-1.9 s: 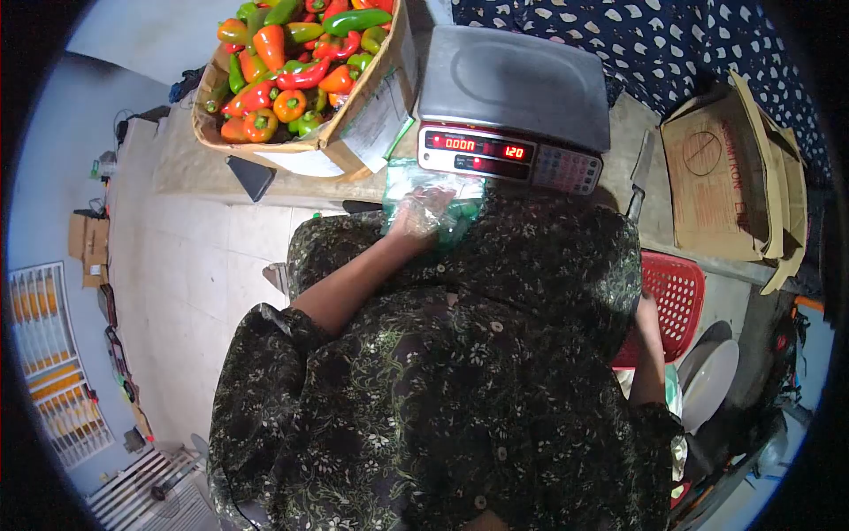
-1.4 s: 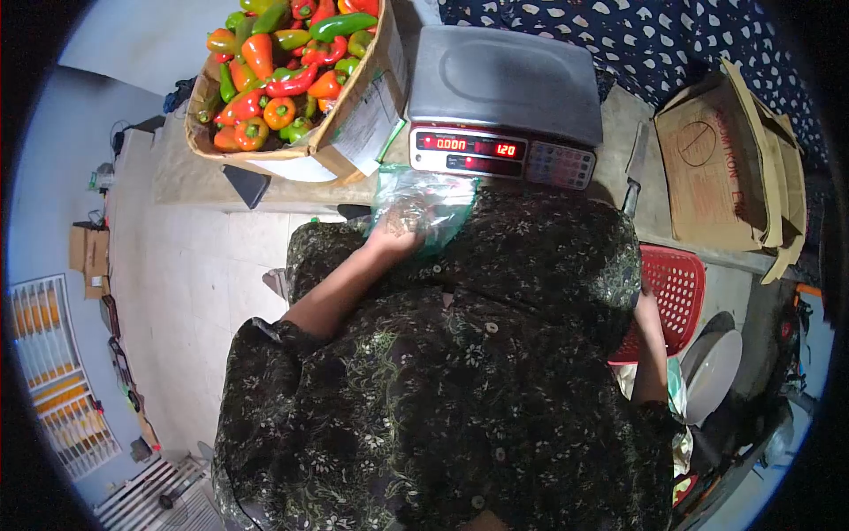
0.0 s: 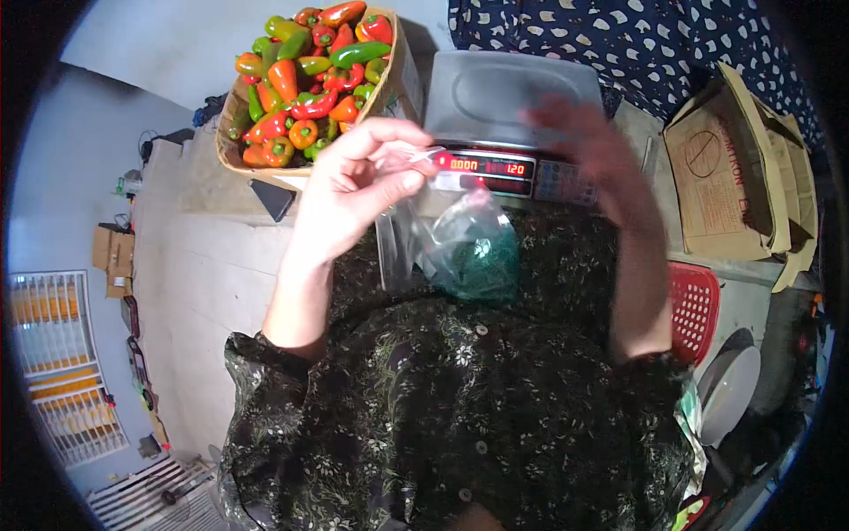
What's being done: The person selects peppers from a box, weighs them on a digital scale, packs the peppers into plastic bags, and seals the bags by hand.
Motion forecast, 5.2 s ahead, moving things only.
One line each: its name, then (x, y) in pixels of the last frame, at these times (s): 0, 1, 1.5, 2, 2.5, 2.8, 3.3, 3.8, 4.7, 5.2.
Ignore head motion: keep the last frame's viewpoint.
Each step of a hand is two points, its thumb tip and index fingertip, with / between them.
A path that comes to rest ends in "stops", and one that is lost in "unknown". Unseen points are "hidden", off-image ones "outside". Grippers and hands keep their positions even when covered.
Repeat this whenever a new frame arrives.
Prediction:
clear plastic bag: (398, 212) (397, 171) (456, 222) (470, 236) (472, 217) (461, 213) (470, 216) (464, 218) (456, 187) (469, 204)
left hand: (420, 181)/(424, 136) (318, 154)/(307, 129) (486, 167)/(485, 142) (507, 165)/(514, 152) (430, 126)/(427, 113) (455, 184)/(450, 153) (464, 178)/(461, 183) (458, 188)/(453, 192) (410, 167)/(397, 181) (447, 197)/(437, 191)
right hand: (569, 162)/(546, 109) (526, 132)/(522, 130) (478, 176)/(467, 172) (498, 156)/(489, 181) (485, 154)/(492, 167) (474, 165)/(468, 165) (474, 167)/(471, 172) (471, 169)/(468, 166) (467, 186)/(469, 192) (496, 154)/(489, 159)

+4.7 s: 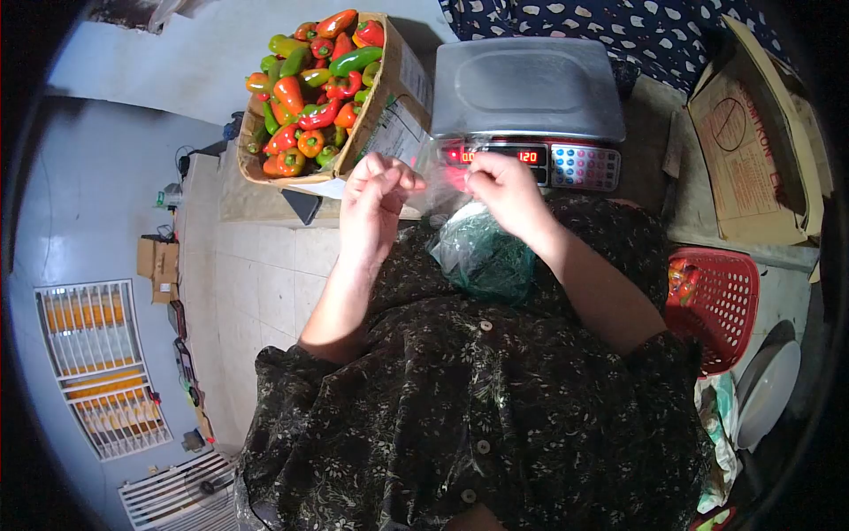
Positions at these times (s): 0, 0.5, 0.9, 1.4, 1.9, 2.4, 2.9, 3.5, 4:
clear plastic bag: (451, 183) (470, 199) (458, 217) (463, 199) (452, 196) (436, 189) (445, 192) (441, 215) (441, 227)
left hand: (394, 169)/(384, 184) (449, 193)/(438, 189) (432, 177)/(436, 180) (431, 168)/(431, 174) (415, 160)/(419, 166) (411, 160)/(419, 161) (425, 169)/(427, 157) (427, 221)/(432, 171) (321, 82)/(326, 77)
right hand: (468, 180)/(471, 187) (491, 144)/(484, 150) (437, 199)/(444, 182) (470, 165)/(470, 165) (469, 163)/(463, 153) (455, 188)/(452, 172) (460, 182)/(461, 163) (474, 211)/(447, 207) (469, 240)/(459, 220)

